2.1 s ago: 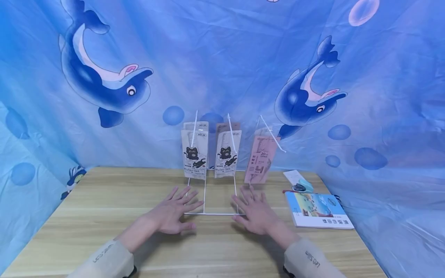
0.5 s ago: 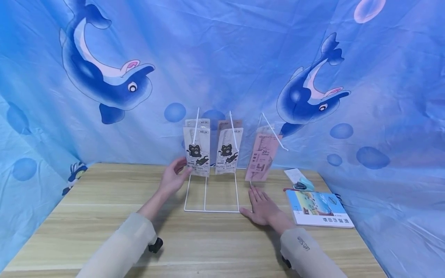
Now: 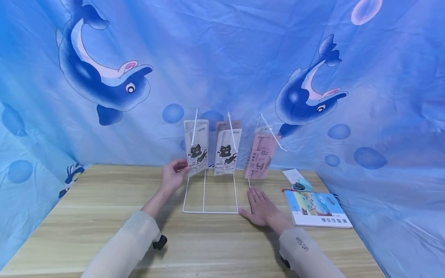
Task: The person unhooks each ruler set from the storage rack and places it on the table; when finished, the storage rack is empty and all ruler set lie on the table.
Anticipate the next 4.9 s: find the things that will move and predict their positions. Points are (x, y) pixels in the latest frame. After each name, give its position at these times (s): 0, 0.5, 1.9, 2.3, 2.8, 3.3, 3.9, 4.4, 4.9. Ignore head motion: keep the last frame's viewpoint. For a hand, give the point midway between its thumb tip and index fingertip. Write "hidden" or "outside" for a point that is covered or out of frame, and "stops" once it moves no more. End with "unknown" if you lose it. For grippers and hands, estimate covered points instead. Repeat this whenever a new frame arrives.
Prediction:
white ruler set with black cats: (197, 151) (196, 154) (192, 179) (179, 183) (127, 172) (122, 175) (119, 174) (121, 171) (122, 171)
left hand: (184, 166) (186, 168) (178, 192) (167, 197) (123, 191) (120, 181) (118, 178) (115, 171) unknown

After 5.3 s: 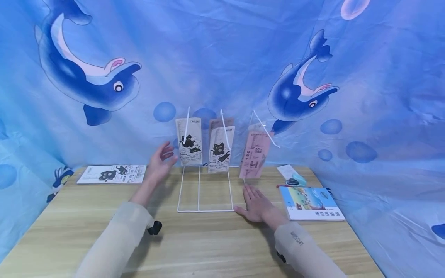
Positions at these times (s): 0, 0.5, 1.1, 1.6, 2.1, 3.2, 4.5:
white ruler set with black cats: (190, 142) (191, 142) (189, 144) (187, 160) (185, 175) (109, 183) (105, 195)
left hand: (167, 150) (181, 156) (177, 158) (174, 174) (172, 187) (117, 188) (113, 190)

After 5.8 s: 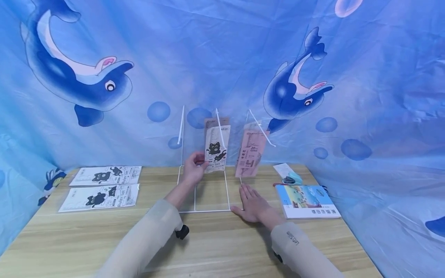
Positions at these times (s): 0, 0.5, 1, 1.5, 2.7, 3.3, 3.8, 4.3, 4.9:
white ruler set with black cats: (217, 149) (219, 152) (219, 158) (220, 176) (171, 198) (155, 186) (156, 193) (158, 194) (164, 193)
left hand: (203, 160) (207, 163) (205, 169) (203, 187) (152, 206) (139, 192) (141, 194) (142, 193) (183, 166)

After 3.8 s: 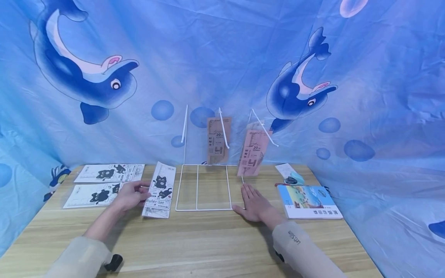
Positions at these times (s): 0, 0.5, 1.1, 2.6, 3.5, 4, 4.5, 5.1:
white ruler set with black cats: (160, 190) (162, 191) (173, 194) stops
brownish-pink ruler set: (219, 140) (219, 140) (219, 140) (218, 155) (223, 178) (181, 195) (145, 182) (136, 203)
left hand: (144, 192) (145, 191) (186, 165) (204, 155) (206, 181) (168, 190) (125, 185) (121, 198)

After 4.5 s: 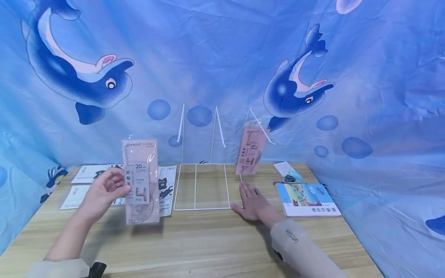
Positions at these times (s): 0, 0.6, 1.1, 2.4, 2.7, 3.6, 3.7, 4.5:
brownish-pink ruler set: (142, 181) (133, 203) (132, 206) (141, 204) stops
pink ruler set: (251, 151) (251, 151) (251, 151) (251, 151) (252, 153) (255, 169) (259, 174) (233, 194)
left hand: (121, 185) (119, 198) (117, 199) (236, 156) (242, 155) (241, 168) (244, 172) (214, 195)

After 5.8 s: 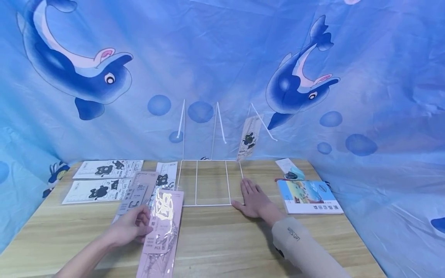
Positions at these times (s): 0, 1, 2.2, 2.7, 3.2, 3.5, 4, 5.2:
pink ruler set: (161, 234) (153, 215) stops
white ruler set with black cats: (249, 138) (249, 138) (249, 138) (254, 137) (257, 140) (261, 148) (269, 160) (276, 185)
left hand: (146, 228) (133, 208) (235, 143) (241, 140) (243, 143) (244, 149) (249, 160) (253, 179)

